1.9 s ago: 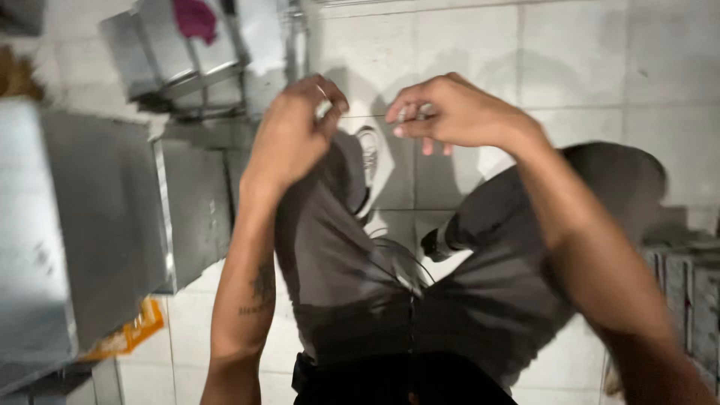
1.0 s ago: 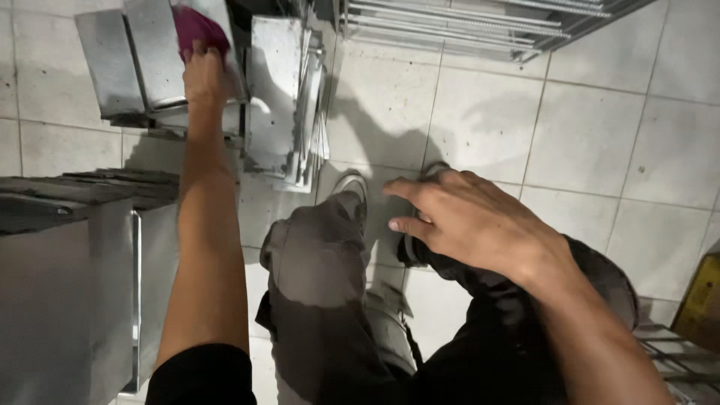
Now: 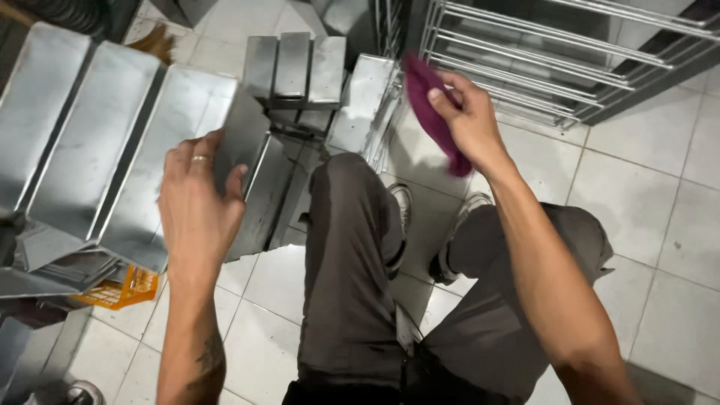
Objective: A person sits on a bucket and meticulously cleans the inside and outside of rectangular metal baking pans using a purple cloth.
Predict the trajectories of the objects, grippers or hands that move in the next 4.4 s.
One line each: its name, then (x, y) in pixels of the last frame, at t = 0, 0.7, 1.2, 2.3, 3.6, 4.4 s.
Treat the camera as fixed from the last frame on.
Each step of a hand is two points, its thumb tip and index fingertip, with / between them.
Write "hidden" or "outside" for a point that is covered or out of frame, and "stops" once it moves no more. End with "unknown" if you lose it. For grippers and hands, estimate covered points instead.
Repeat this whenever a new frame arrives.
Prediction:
purple cloth: (433, 113) (261, 173) (313, 179) (627, 219) (484, 214) (492, 197)
three-compartment metal loaf pan: (96, 146) (69, 157) (92, 153) (492, 175) (474, 211) (472, 211)
left hand: (239, 175)/(219, 140) (192, 217)/(187, 218) (225, 253)/(233, 223) (457, 161)/(465, 169) (463, 215)/(475, 209) (469, 215)/(471, 210)
right hand: (433, 101)/(428, 82) (186, 110)/(241, 133) (277, 102)/(288, 92) (641, 182)/(654, 170) (479, 216)/(483, 208) (499, 207)/(494, 197)

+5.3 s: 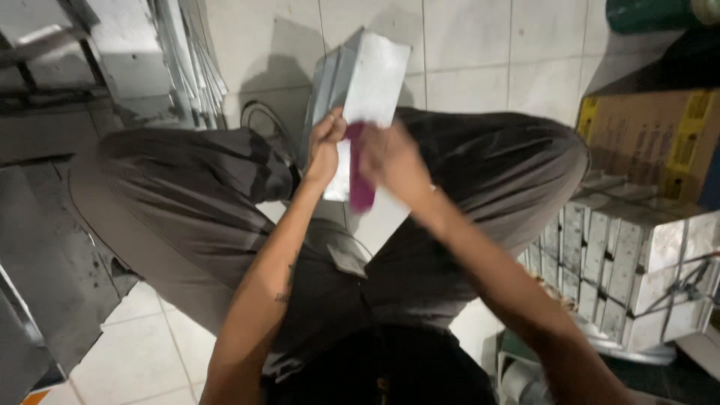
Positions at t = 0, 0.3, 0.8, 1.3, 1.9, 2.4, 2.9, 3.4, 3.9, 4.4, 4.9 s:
purple cloth: (361, 165) (361, 173) (378, 67) (369, 73) (377, 135) (359, 155) (390, 165) (403, 148) (379, 110) (363, 86) (385, 71)
three-compartment metal loaf pan: (358, 110) (360, 110) (353, 113) (365, 127) (376, 90) (362, 94) (357, 88) (377, 93) (373, 85) (363, 92) (360, 93)
left hand: (348, 121)/(351, 112) (346, 118)/(345, 105) (339, 124)/(346, 100) (366, 131)/(363, 129) (356, 150)/(360, 125) (367, 127)/(353, 121) (361, 134)/(353, 120) (357, 152)/(342, 127) (348, 141)/(332, 131) (354, 146)/(333, 127) (351, 143)/(331, 123)
right hand: (362, 156)/(353, 146) (367, 175)/(359, 149) (373, 87)/(380, 47) (396, 49)/(388, 59) (390, 144)/(384, 125) (364, 158)/(360, 147) (398, 169)/(389, 164) (412, 142)/(413, 125) (384, 122)/(378, 106) (377, 102)/(365, 109) (390, 83)/(384, 74)

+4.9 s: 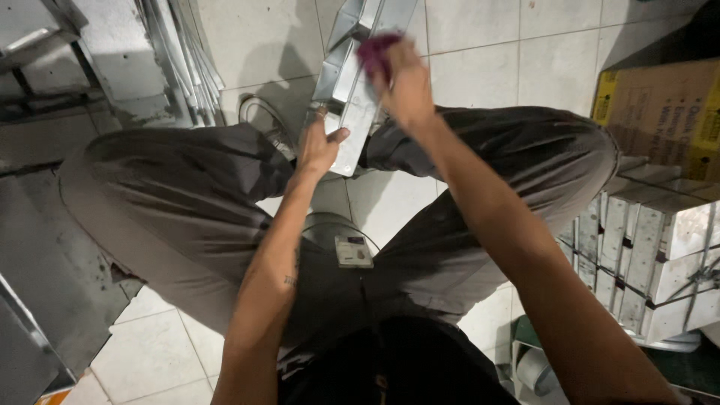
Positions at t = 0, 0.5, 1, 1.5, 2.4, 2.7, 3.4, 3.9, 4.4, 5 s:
purple cloth: (378, 55) (345, 153) (354, 122) (331, 130) (382, 118) (394, 101) (366, 111) (426, 90) (454, 61) (480, 60)
three-compartment metal loaf pan: (356, 81) (361, 71) (359, 81) (357, 78) (382, 102) (384, 93) (384, 91) (384, 96) stops
left hand: (349, 134)/(328, 114) (328, 117)/(326, 110) (332, 106)/(327, 110) (329, 117)/(333, 117) (340, 116)/(333, 106) (369, 148)/(358, 86) (367, 150)/(352, 88) stops
right hand: (385, 68)/(378, 59) (350, 171)/(346, 162) (354, 142)/(354, 133) (334, 137)/(333, 128) (386, 125)/(386, 116) (392, 113)/(393, 101) (368, 124)/(368, 112) (441, 114)/(425, 105) (462, 70)/(465, 48) (489, 59)/(494, 45)

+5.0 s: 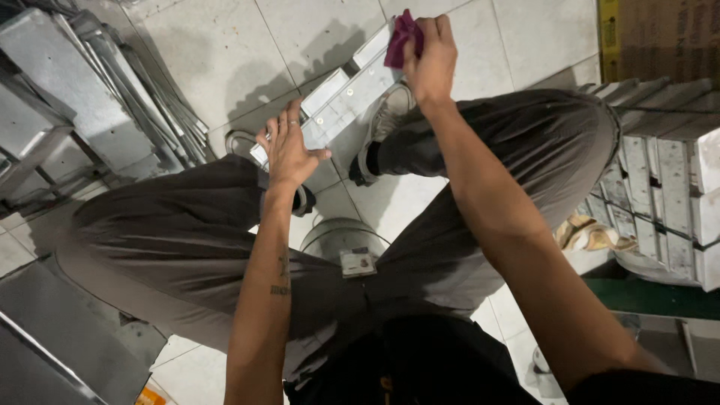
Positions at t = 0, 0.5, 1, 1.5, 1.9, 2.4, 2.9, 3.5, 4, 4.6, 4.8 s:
purple cloth: (403, 40) (368, 88) (329, 130) (443, 54) (434, 77) (362, 140) (360, 128) (345, 100) (330, 130) (400, 80) (337, 153)
three-compartment metal loaf pan: (338, 99) (336, 100) (338, 99) (352, 94) (371, 84) (355, 93) (354, 110) (361, 108) (365, 111) (362, 115) (369, 112)
left hand: (333, 158)/(301, 108) (329, 160)/(300, 107) (331, 159)/(300, 100) (339, 163)/(312, 112) (348, 169)/(301, 115) (326, 116)/(330, 115) (333, 148)/(343, 152) (301, 142)/(306, 145) (311, 152)/(325, 144) (313, 146)/(327, 143) (311, 145)/(322, 139)
right hand: (413, 37)/(413, 21) (370, 99)/(372, 85) (340, 140)/(334, 134) (451, 56)/(451, 62) (443, 82)/(442, 76) (364, 150)/(368, 134) (370, 142)/(367, 134) (351, 131)/(344, 115) (341, 156)/(331, 149) (404, 103)/(396, 81) (364, 160)/(357, 143)

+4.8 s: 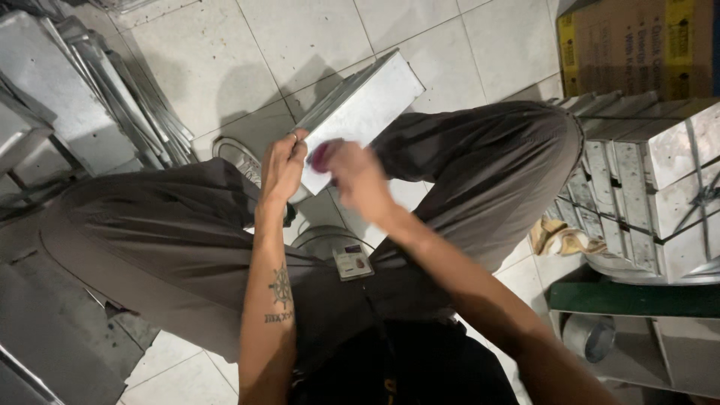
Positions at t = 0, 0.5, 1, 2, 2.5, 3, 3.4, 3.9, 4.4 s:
purple cloth: (325, 156) (339, 162) (398, 77) (352, 150) (339, 138) (332, 139) (347, 137) (368, 110) (342, 100)
three-compartment metal loaf pan: (356, 119) (360, 122) (353, 121) (371, 106) (365, 113) (361, 108) (361, 110) (361, 126) (350, 110)
left hand: (300, 150)/(310, 145) (304, 153)/(315, 150) (303, 155)/(309, 161) (326, 143)/(327, 171) (311, 149)/(312, 175) (314, 145)/(308, 172) (325, 140)/(312, 168) (324, 156)/(323, 143) (303, 140)/(312, 106)
right hand: (351, 163)/(344, 147) (347, 189)/(333, 172) (400, 94)/(390, 86) (355, 159)/(354, 147) (350, 143)/(343, 140) (349, 153)/(338, 138) (351, 155)/(348, 140) (378, 119)/(380, 107) (359, 110)/(350, 91)

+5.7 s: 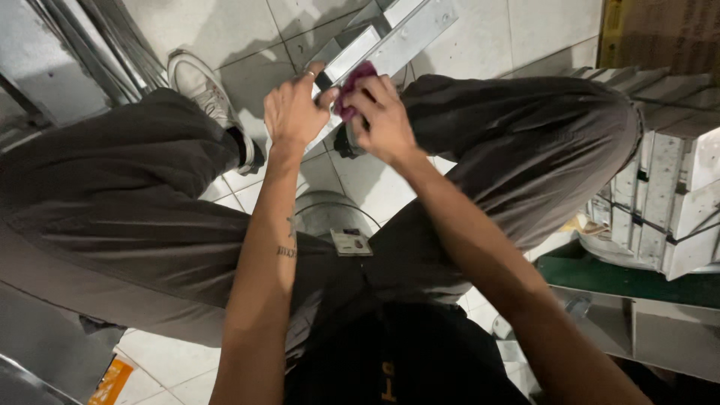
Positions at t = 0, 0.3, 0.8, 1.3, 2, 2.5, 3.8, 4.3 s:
purple cloth: (356, 90) (383, 50) (390, 44) (414, 13) (431, 13) (431, 25) (379, 149) (343, 143)
three-compartment metal loaf pan: (366, 62) (354, 63) (351, 63) (349, 63) (352, 62) (352, 62) (343, 53) (310, 80)
left hand: (336, 89)/(322, 73) (330, 85)/(320, 64) (337, 87)/(334, 38) (345, 81)/(333, 42) (344, 81)/(334, 43) (343, 81)/(332, 43) (211, 45)/(165, 40) (237, 136)/outside
right hand: (358, 117)/(348, 110) (382, 90)/(369, 75) (381, 77)/(380, 66) (429, 47)/(426, 22) (447, 20)/(430, 17) (434, 48)/(421, 35) (399, 160)/(392, 151) (333, 170)/(316, 114)

